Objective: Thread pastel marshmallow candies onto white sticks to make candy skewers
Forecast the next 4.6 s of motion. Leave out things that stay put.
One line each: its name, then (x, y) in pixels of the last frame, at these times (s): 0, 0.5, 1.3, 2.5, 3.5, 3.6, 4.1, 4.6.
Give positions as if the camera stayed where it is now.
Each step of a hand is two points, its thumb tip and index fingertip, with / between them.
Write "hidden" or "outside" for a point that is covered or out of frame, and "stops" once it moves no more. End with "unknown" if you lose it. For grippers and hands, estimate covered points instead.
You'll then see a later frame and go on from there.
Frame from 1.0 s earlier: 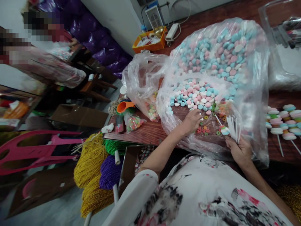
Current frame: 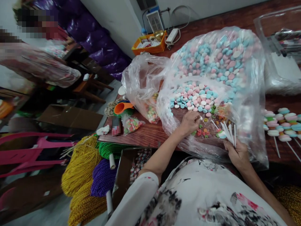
bunch of white sticks: (230, 134) (221, 137) (224, 141) (219, 140) (232, 138) (232, 138) (250, 133) (246, 134)
candy skewer with blue and white marshmallows: (222, 134) (215, 137) (215, 140) (209, 140) (221, 137) (222, 138) (234, 131) (231, 132)
white marshmallow: (201, 118) (199, 124) (197, 128) hidden (217, 129) (218, 131) (232, 124) (228, 125)
left hand: (198, 119)/(200, 120) (200, 128)/(201, 123) (200, 132)/(199, 126) (197, 132)/(201, 128) (215, 132)/(219, 126) (218, 134)/(222, 130) (205, 121)/(207, 121) (214, 123)/(219, 123)
right hand: (225, 141)/(224, 144) (220, 144)/(219, 148) (219, 148)/(217, 149) (214, 148)/(213, 152) (225, 146)/(230, 155) (225, 147)/(229, 156) (234, 138)/(239, 149) (232, 140)/(236, 150)

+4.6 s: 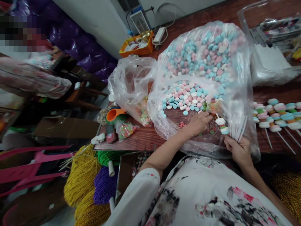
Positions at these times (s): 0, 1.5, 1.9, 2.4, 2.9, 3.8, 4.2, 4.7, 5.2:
bunch of white sticks: (238, 129) (217, 134) (218, 133) (227, 127) (228, 127) (220, 130) (220, 132) (218, 137) (217, 131)
candy skewer with blue and white marshmallows: (224, 128) (206, 134) (209, 134) (218, 127) (218, 128) (211, 131) (211, 133) (207, 135) (207, 132)
white marshmallow: (221, 122) (203, 129) (206, 130) (215, 123) (215, 123) (208, 128) (207, 129) stops
yellow candy ring: hidden (197, 127) (201, 128) (212, 119) (212, 119) (204, 124) (202, 126) stops
left hand: (207, 121)/(212, 121) (197, 127)/(194, 124) (199, 130)/(197, 119) (186, 115)/(188, 112) (193, 110)/(196, 108) (198, 128)/(196, 123) (196, 127)/(193, 116) (194, 125)/(197, 122) (193, 129)/(196, 123)
right hand: (225, 136)/(230, 145) (210, 143)/(215, 151) (212, 142)/(215, 148) (220, 135)/(221, 141) (220, 136)/(221, 141) (217, 139)/(217, 142) (217, 141)/(215, 140) (214, 144)/(211, 145) (212, 141)/(210, 142)

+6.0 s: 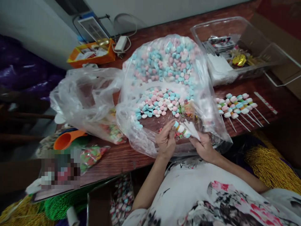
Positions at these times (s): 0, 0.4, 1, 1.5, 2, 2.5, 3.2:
bunch of white sticks: (192, 131) (243, 104) (212, 124) (209, 120) (202, 122) (192, 130) (187, 132)
candy skewer with blue and white marshmallows: (184, 131) (231, 104) (229, 109) stops
candy skewer with pink and white marshmallows: hidden hidden hidden hidden (195, 124) (182, 132) (179, 134)
white marshmallow: (181, 129) (229, 100) hidden hidden hidden hidden hidden
blue marshmallow: (176, 125) (225, 93) hidden hidden hidden hidden hidden
yellow candy ring: (211, 107) (227, 97) hidden hidden hidden hidden hidden
left hand: (176, 129)/(177, 122) (164, 123)/(158, 113) (183, 135)/(187, 133) (158, 117)/(162, 115) (164, 126)/(169, 122) (162, 127)/(163, 119) (165, 130)/(167, 122)
right hand: (191, 137)/(189, 141) (232, 114)/(230, 116) (203, 129)/(200, 127) (200, 129)/(198, 128) (196, 132)/(195, 132) (189, 138)/(190, 142) (190, 141)/(193, 146)

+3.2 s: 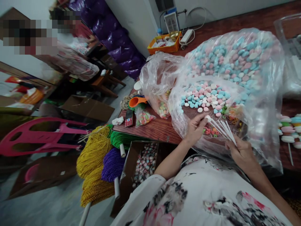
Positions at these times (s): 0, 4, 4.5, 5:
bunch of white sticks: (227, 131) (271, 138) (247, 141) (242, 138)
candy skewer with pink and white marshmallows: (219, 129) (254, 132) (233, 136) (224, 135)
pink marshmallow: (208, 119) (254, 132) (233, 136) (225, 136)
left hand: (209, 120)/(210, 114) (219, 129)/(225, 129) (222, 122)/(220, 117) (217, 129)/(213, 124)
right hand: (228, 141)/(228, 148) (251, 140)/(248, 141) (238, 147)/(239, 155) (228, 146)/(227, 152)

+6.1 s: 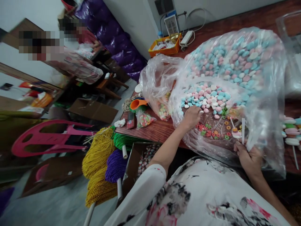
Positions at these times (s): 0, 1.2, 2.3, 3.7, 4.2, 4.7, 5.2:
bunch of white sticks: (250, 135) (250, 135) (231, 140) (259, 136) (264, 136) (262, 137) (242, 141)
candy skewer with pink and white marshmallows: (237, 134) (236, 133) (226, 140) (241, 131) (244, 131) (244, 131) (227, 137)
pink marshmallow: (237, 135) (237, 135) (226, 141) (242, 134) (245, 134) (245, 134) (230, 140)
white marshmallow: hidden hidden (215, 124) (239, 124) (243, 124) (243, 123) (223, 131)
left hand: (202, 112)/(202, 113) (216, 120)/(217, 118) (218, 128)/(217, 123) (209, 130)/(214, 130) (216, 134)/(219, 136) (225, 136)/(226, 136) (216, 126)/(213, 122)
right hand: (237, 142)/(236, 148) (236, 142)/(235, 146) (231, 148)/(230, 153) (242, 141)/(242, 146) (243, 140)/(243, 146) (243, 140)/(242, 145) (233, 149)/(234, 156)

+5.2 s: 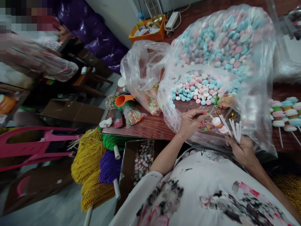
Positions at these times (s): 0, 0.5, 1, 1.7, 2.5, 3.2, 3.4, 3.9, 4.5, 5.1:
bunch of white sticks: (235, 129) (228, 131) (231, 132) (229, 129) (229, 131) (232, 127) (231, 129) (230, 130) (230, 131) (233, 128)
candy skewer with pink and white marshmallows: (221, 127) (219, 127) (221, 126) (217, 128) (215, 130) (217, 127) (217, 127) (216, 128) (217, 130) (221, 126)
white marshmallow: (216, 121) (215, 123) (217, 120) (213, 122) (210, 126) (213, 121) (213, 122) (212, 123) (213, 125) (218, 123)
green candy ring: (208, 114) (209, 118) (212, 116) (209, 117) (205, 122) (209, 116) (208, 117) hidden hidden hidden
red candy ring: hidden hidden hidden (203, 111) (203, 115) (203, 114) (203, 115) (205, 117) (207, 120) (216, 121)
left hand: (209, 116)/(206, 113) (208, 119)/(207, 117) (212, 122)/(211, 121) (206, 114)/(205, 112) (204, 117)/(202, 113) (205, 117)/(204, 114) (205, 117)/(206, 115) (207, 118)/(208, 116) (211, 126)/(209, 121) (214, 122)/(214, 121)
right hand: (227, 138)/(227, 144) (226, 137)/(224, 139) (227, 138)/(227, 143) (222, 138)/(225, 147) (224, 139)/(227, 147) (222, 137)/(224, 144) (223, 138)/(225, 145) (224, 139)/(226, 147) (223, 139)/(226, 147) (226, 134)/(228, 142)

